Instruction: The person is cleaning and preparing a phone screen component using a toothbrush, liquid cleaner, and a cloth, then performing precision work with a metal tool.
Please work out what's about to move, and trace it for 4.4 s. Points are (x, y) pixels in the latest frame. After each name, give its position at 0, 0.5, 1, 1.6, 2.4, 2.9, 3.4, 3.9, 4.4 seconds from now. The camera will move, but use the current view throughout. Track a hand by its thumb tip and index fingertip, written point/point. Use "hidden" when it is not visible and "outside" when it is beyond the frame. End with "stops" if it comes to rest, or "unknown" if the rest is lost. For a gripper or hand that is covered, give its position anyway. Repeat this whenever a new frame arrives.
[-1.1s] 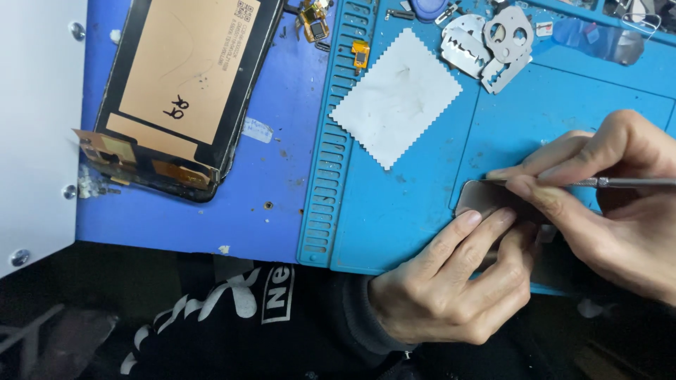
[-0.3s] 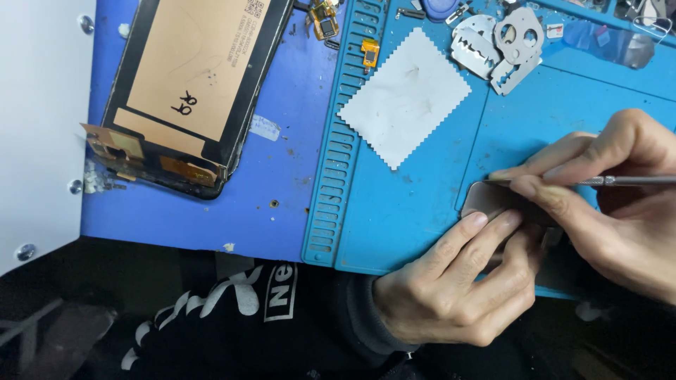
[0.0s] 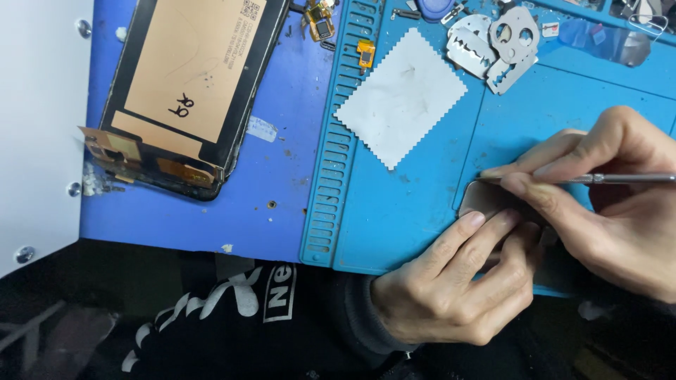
slim metal precision tool: (591, 178) (601, 183) (605, 185) (619, 193) (655, 218) outside outside outside outside
left hand: (515, 280)/(521, 244) (518, 278)/(523, 244) (522, 279)/(526, 244) (519, 275)/(527, 244) (532, 269)/(542, 252) (524, 273)/(549, 256) (530, 274)/(557, 259) stops
right hand: (524, 177)/(558, 174) (529, 177)/(560, 175) (530, 179)/(569, 179) (541, 184)/(581, 186) (584, 203)/(620, 208) (605, 215)/(642, 224) (639, 221)/(673, 231) (636, 224)/(673, 235) (654, 240)/(665, 243)

